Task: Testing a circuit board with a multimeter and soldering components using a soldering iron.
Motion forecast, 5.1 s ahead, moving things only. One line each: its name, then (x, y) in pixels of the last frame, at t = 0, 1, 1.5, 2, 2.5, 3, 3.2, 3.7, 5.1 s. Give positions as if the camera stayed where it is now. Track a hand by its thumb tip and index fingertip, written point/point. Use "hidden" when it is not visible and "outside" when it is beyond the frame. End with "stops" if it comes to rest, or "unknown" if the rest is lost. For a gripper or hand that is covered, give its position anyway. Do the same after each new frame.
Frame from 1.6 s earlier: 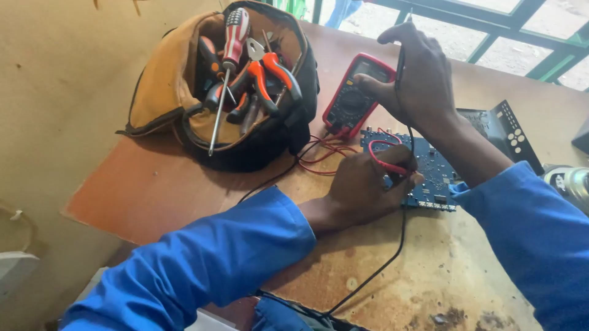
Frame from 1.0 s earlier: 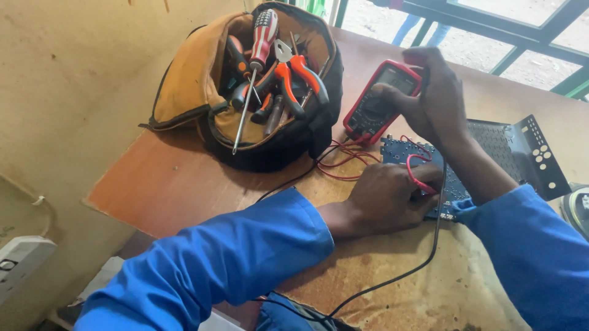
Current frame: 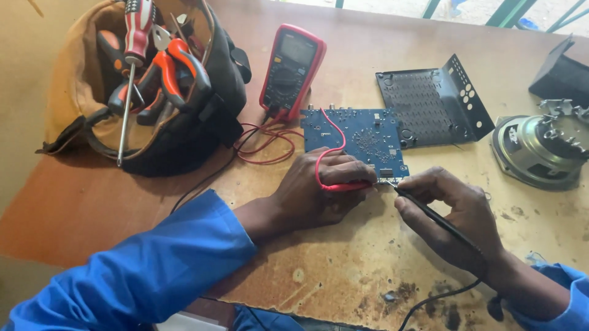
right hand: (400, 202)/(400, 192) (404, 200)/(408, 192) (403, 201)/(407, 195) (400, 202)/(400, 196) (398, 200)/(401, 197) (394, 202)/(396, 197) (391, 205)/(390, 200) (398, 199)/(403, 196) (397, 199)/(401, 199)

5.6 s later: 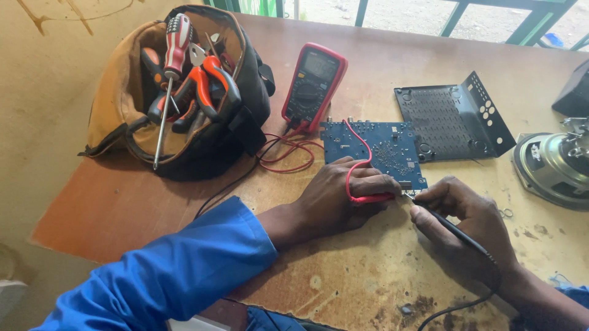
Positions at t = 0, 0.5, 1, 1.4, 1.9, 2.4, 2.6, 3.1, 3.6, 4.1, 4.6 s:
red multimeter probe: (374, 199) (372, 196) (371, 196) (370, 194) (370, 193) (362, 183) (377, 163) (346, 192) (323, 176) (326, 179) (322, 191)
black multimeter probe: (445, 222) (448, 223) (448, 218) (438, 212) (438, 218) (445, 210) (406, 204) (355, 158) (304, 147) (305, 151) hidden
blue circuit board: (373, 154) (373, 154) (373, 154) (373, 154) (373, 154) (373, 154) (373, 154) (373, 154) (373, 154) (373, 154) (391, 159)
left hand: (393, 205)/(398, 191) (394, 198)/(395, 190) (390, 199)/(395, 190) (387, 201)/(395, 188) (393, 202)/(395, 192) (394, 197)/(387, 191) (394, 185)/(385, 185) (363, 159)/(363, 148) (312, 154)/(304, 137) (316, 153)/(315, 142) (337, 169)/(334, 156)
right hand: (414, 211)/(419, 208) (415, 210)/(419, 204) (409, 203)/(409, 193) (399, 200)/(406, 186) (401, 203)/(409, 192) (423, 187)/(419, 171) (407, 182)/(403, 167) (384, 168)/(395, 129) (511, 223)/(490, 196) (452, 207)/(452, 184) (429, 203)/(443, 173)

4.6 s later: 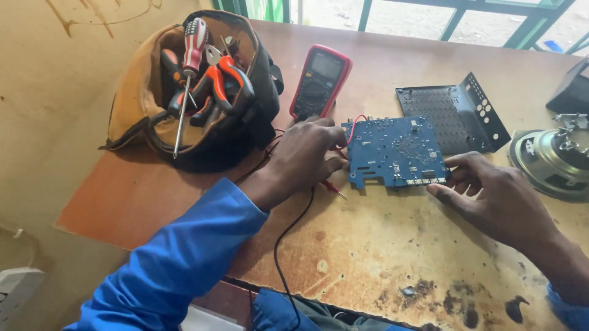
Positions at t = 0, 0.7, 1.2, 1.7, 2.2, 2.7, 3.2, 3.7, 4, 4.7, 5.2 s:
blue circuit board: (396, 152) (413, 156) (419, 155) (419, 155) (419, 155) (417, 154) (410, 154) (410, 155) (408, 155) (411, 154) (405, 153)
coil of solder wire: hidden outside hidden hidden hidden hidden (478, 149) (476, 152) (463, 169) (461, 197) (459, 180)
left hand: (345, 161)/(342, 150) (352, 163)/(364, 138) (440, 228)/(456, 201) (468, 287)/(471, 272) (457, 261)/(461, 251) (450, 196)/(445, 141) (436, 197)/(431, 146) (432, 199)/(431, 150) (434, 200)/(430, 149) (439, 203)/(438, 149) (447, 177)/(460, 177)
right hand: (432, 193)/(445, 165) (446, 195)/(458, 173) outside outside outside (585, 162)/(575, 154) (452, 176)/(464, 161) (467, 175)/(472, 170) (463, 189)/(475, 175) (459, 200)/(464, 197) (478, 181)/(462, 187)

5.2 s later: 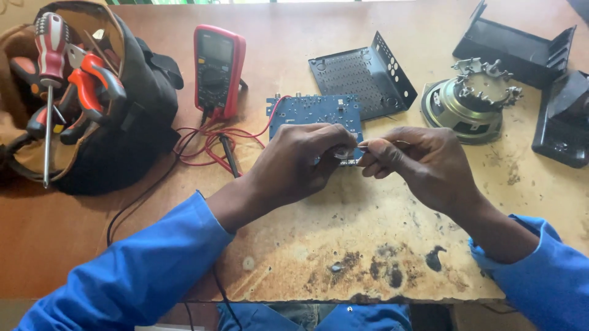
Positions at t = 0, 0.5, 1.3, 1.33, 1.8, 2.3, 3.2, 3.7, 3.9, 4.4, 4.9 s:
coil of solder wire: (344, 152) (382, 145) (542, 172) (550, 171) (547, 179) (328, 160) stops
blue and grey soldering iron: outside outside outside outside outside (551, 116) (440, 174) (442, 173) (442, 172) (440, 173) (447, 170)
left hand: (342, 149)/(352, 147) (371, 148)/(358, 156) (512, 179)/(514, 183) (518, 177)/(521, 184) (523, 179)/(525, 195) (339, 159)/(332, 167) (319, 173)/(312, 175) (320, 173)/(312, 174) (320, 172)/(311, 174) (323, 169)/(311, 173) (322, 167)/(310, 171)
right hand: (372, 147)/(362, 154) (403, 136)/(389, 156) outside outside outside (566, 115)/(557, 117) (451, 169)/(433, 158) (452, 168)/(434, 158) (452, 170)/(436, 158) (448, 171)/(432, 158) (457, 170)/(441, 155)

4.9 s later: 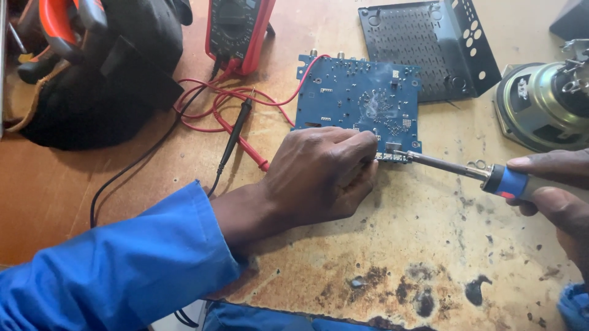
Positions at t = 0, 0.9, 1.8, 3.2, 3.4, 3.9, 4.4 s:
blue and grey soldering iron: (520, 185) (514, 185) (517, 186) (506, 189) (506, 188) (511, 189) (507, 194)
right hand: (540, 189)/(515, 163) (535, 188)/(507, 164) (541, 189)/(512, 163) (520, 193)/(496, 168) (520, 193)/(499, 168) (530, 194)/(507, 167) (519, 200)/(502, 173)

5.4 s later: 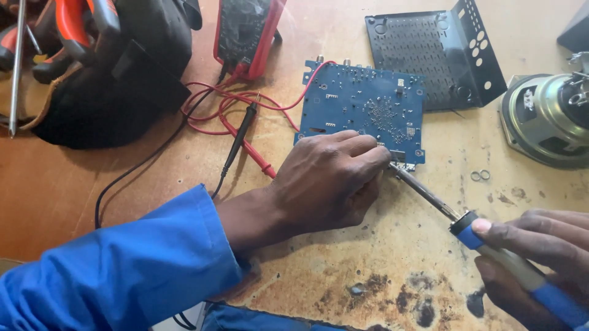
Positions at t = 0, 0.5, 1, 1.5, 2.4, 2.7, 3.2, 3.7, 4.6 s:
blue and grey soldering iron: (481, 241) (479, 243) (485, 234) (483, 233) (486, 230) (490, 230) (505, 229) (494, 228) (494, 230)
left hand: (369, 177)/(367, 175) (370, 175)/(373, 171) (376, 168)/(368, 169) (380, 170)/(374, 170) (362, 179)/(372, 169) (365, 175)/(366, 170) (368, 167)/(366, 169) (364, 176)/(374, 166) (366, 172)/(368, 166)
right hand: (477, 262)/(482, 225) (478, 258)/(482, 229) (486, 250)/(490, 214) (486, 247)/(488, 212) (493, 250)/(498, 212) (498, 249)/(498, 212) (520, 246)/(517, 214) (503, 244)/(498, 211) (501, 248)/(499, 215)

